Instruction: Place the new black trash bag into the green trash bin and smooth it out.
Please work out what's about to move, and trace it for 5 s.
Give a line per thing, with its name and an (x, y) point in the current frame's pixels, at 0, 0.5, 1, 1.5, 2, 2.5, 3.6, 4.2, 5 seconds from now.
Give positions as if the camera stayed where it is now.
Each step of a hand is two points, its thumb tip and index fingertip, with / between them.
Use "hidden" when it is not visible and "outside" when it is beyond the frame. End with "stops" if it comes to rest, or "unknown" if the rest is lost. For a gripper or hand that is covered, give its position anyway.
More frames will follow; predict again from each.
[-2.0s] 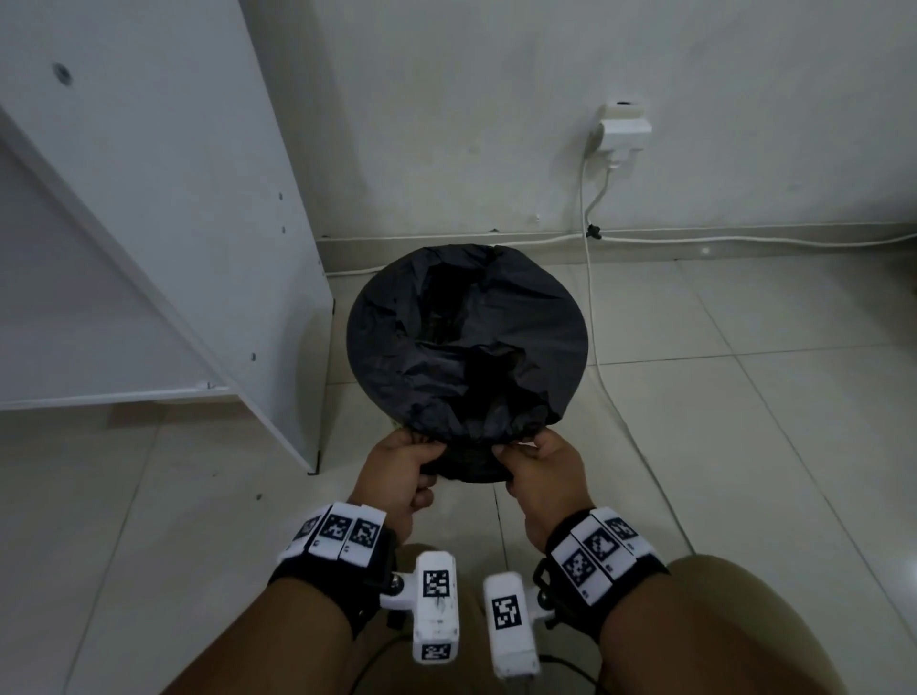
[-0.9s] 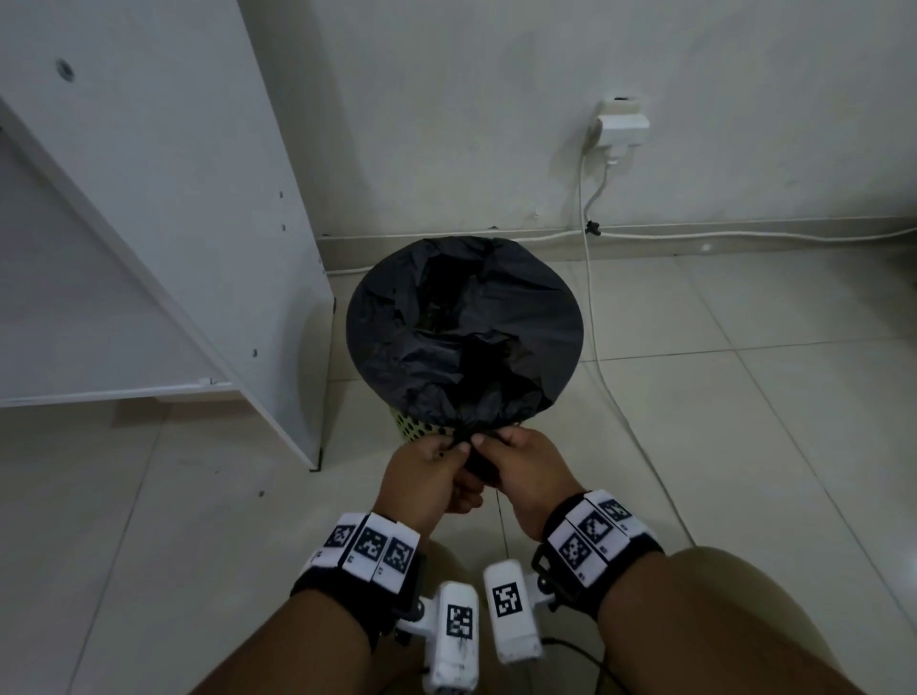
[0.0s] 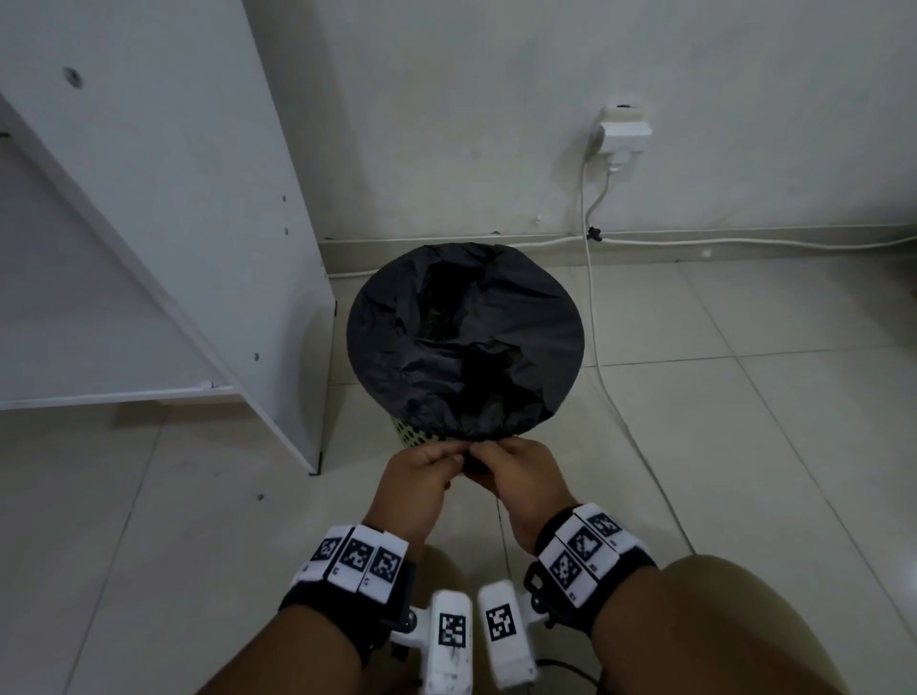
black trash bag: (466, 341) (464, 345) (461, 343) (448, 351) (478, 356) (486, 349) (477, 344) stops
green perforated trash bin: (457, 398) (458, 401) (456, 401) (452, 421) (466, 429) (472, 413) (463, 409) stops
left hand: (460, 459)/(479, 441) (467, 450)/(472, 459) (458, 446)/(465, 449) (424, 461)/(426, 461) (389, 433)/(390, 435) (380, 403)/(382, 395) (394, 379)/(394, 394) (394, 382)/(405, 402) (392, 384)/(396, 396)
right hand: (476, 451)/(464, 456) (485, 459)/(475, 463) (475, 459)/(466, 453) (492, 459)/(500, 405) (463, 463)/(471, 445) (437, 454)/(454, 445) (452, 446)/(480, 442) (441, 442)/(474, 440) (440, 443)/(474, 440)

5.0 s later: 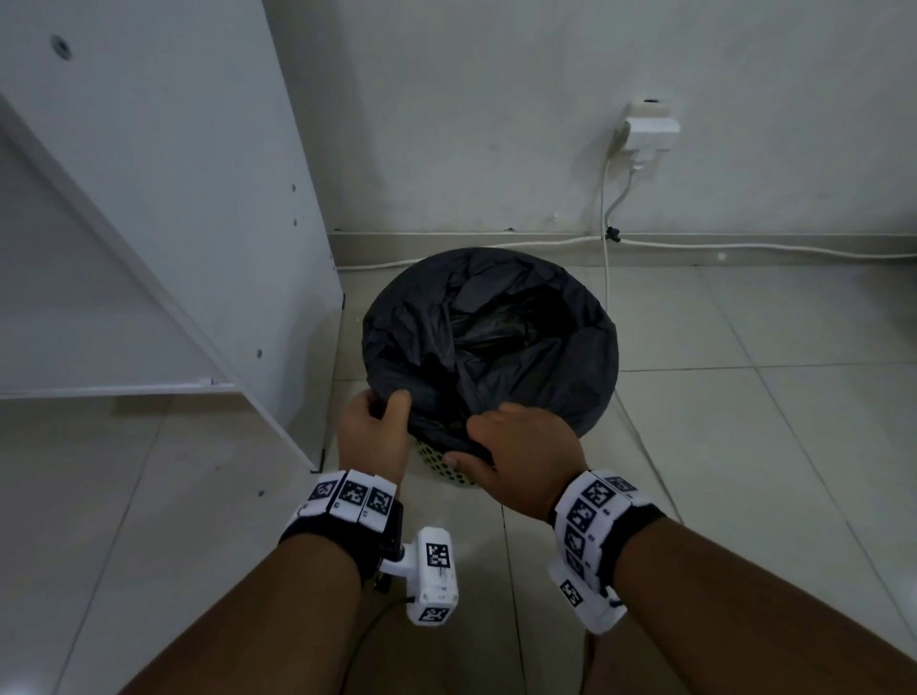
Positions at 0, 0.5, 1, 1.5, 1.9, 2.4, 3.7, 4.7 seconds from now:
left hand: (400, 388)/(403, 400) (400, 387)/(383, 383) (400, 386)/(384, 381) (400, 383)/(414, 402) (403, 382)/(408, 378) (399, 380)/(407, 380) (403, 371)/(405, 385) (408, 356)/(367, 384)
right hand: (448, 454)/(483, 450) (448, 453)/(483, 450) (447, 452)/(482, 448) (447, 452)/(483, 449) (447, 450)/(482, 449) (447, 448)/(481, 447) (447, 447)/(480, 445) (492, 405)/(502, 396)

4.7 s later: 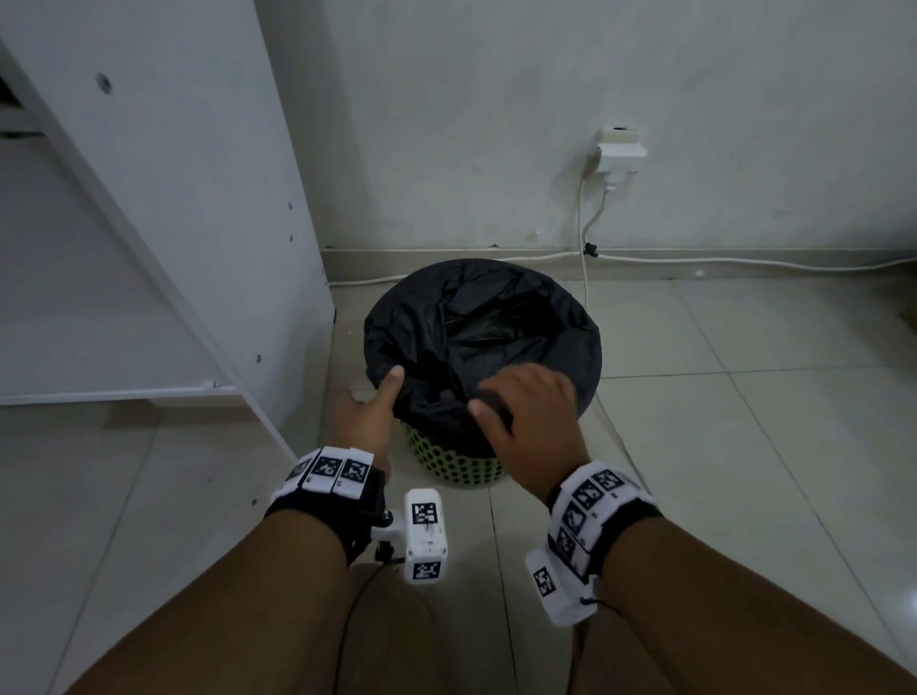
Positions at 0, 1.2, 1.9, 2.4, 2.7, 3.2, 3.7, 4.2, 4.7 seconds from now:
black trash bag: (481, 351) (477, 351) (467, 345) (463, 336) stops
green perforated trash bin: (464, 426) (472, 427) (465, 423) (460, 413) stops
left hand: (401, 358)/(361, 389) (440, 414)/(436, 420) (438, 403)/(433, 412) (419, 395)/(417, 398) (415, 394)/(416, 391) (441, 396)/(439, 396) (411, 387)/(408, 382) (434, 390)/(428, 389) (414, 391)/(410, 387)
right hand: (479, 401)/(488, 395) (537, 406)/(527, 415) (527, 397)/(519, 409) (497, 403)/(500, 404) (524, 390)/(522, 392) (484, 413)/(486, 408) (518, 395)/(514, 396) (506, 402)/(514, 403) (510, 399)/(508, 405)

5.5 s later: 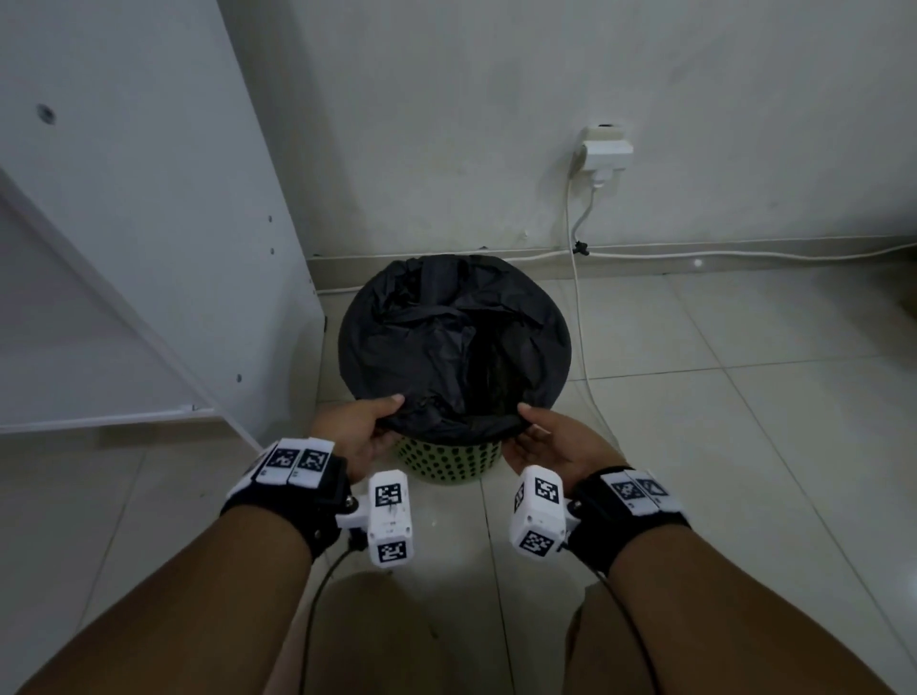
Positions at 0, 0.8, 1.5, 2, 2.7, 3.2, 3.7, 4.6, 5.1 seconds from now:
black trash bag: (454, 348) (457, 347) (453, 350) (439, 347) (438, 349) (439, 351) (443, 355) (436, 372) (456, 416)
green perforated trash bin: (453, 427) (453, 427) (450, 430) (441, 427) (438, 428) (438, 429) (443, 432) (438, 402) (455, 431)
left hand: (402, 399)/(401, 396) (422, 412)/(424, 410) (380, 389)/(386, 386) (395, 412)/(399, 403) (407, 413)/(406, 406) (400, 408)/(398, 400) (399, 418)/(394, 402) (411, 470)/(408, 455) (398, 468)/(351, 454)
right hand: (515, 410)/(511, 419) (492, 423)/(489, 424) (511, 411)/(504, 412) (503, 399)/(493, 408) (470, 419)/(470, 427) (486, 417)/(484, 416) (514, 392)/(503, 400) (510, 448)/(504, 441) (566, 408)/(577, 406)

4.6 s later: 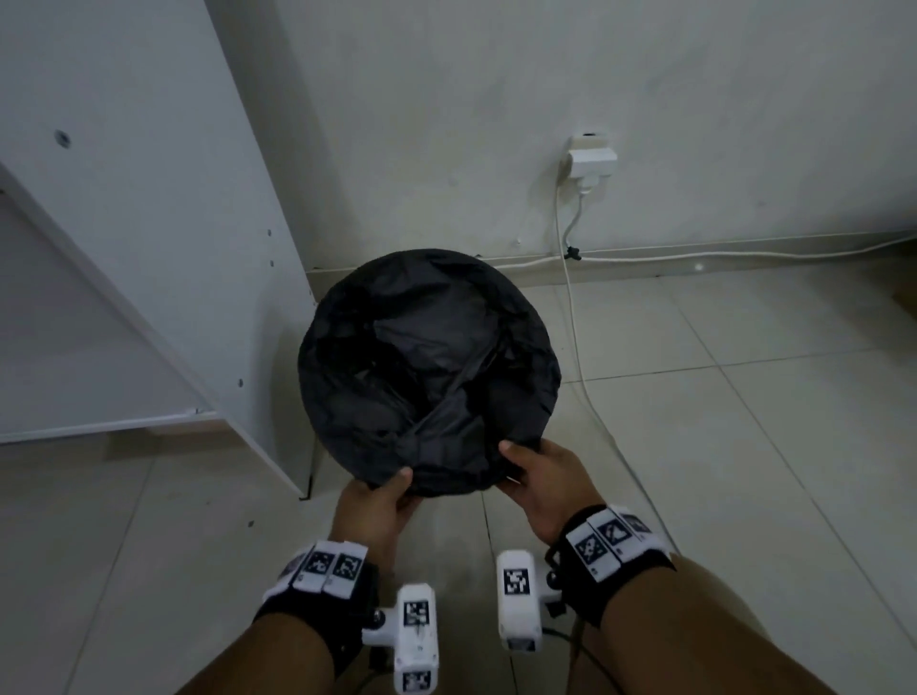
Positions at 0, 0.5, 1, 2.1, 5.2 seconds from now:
black trash bag: (428, 373) (448, 414) (460, 445) (423, 428) (401, 421)
green perforated trash bin: (431, 401) (448, 428) (457, 454) (415, 429) (404, 432)
left hand: (407, 468)/(404, 454) (393, 464)/(348, 454) (348, 428)/(356, 404) (315, 412)/(328, 372) unknown
right hand: (501, 443)/(496, 437) (554, 403)/(566, 401) (516, 338)/(534, 317) (401, 388)/(435, 380) (529, 397)/(524, 373)

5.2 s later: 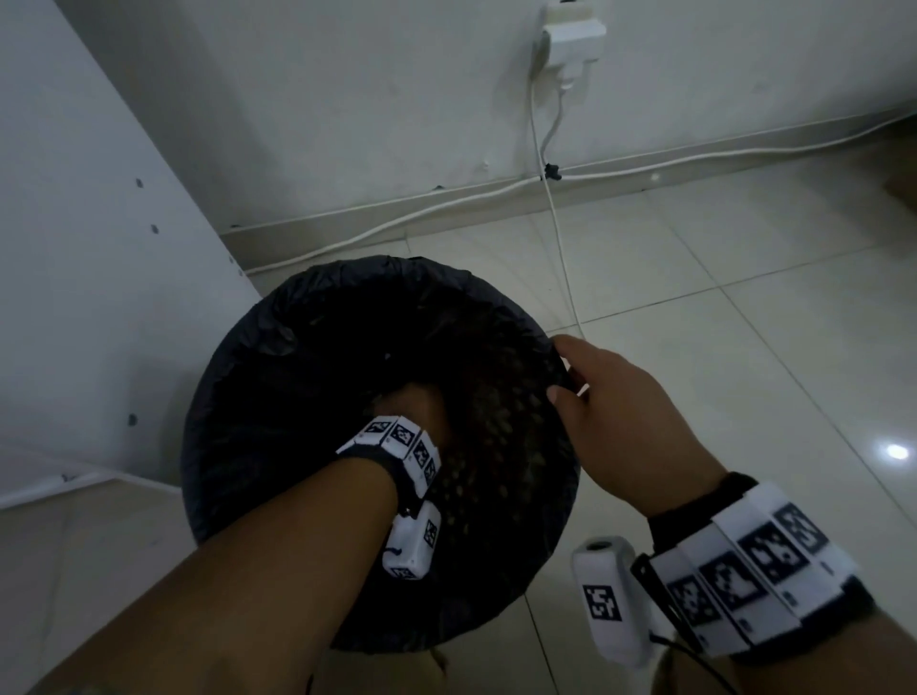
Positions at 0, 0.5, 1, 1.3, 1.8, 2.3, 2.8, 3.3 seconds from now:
black trash bag: (380, 437) (374, 428) (419, 429) (418, 424) (431, 427) (427, 437) (426, 432) (428, 417)
green perforated trash bin: (387, 451) (383, 441) (423, 435) (422, 430) (422, 440) (419, 442) (415, 434) (429, 420)
right hand: (551, 380)/(537, 346) (547, 371)/(535, 337) (573, 361)/(555, 338) (547, 311)/(565, 293) (347, 341)/(330, 357) (366, 366)/(402, 329) (390, 384)/(407, 378) (557, 402)/(616, 352)

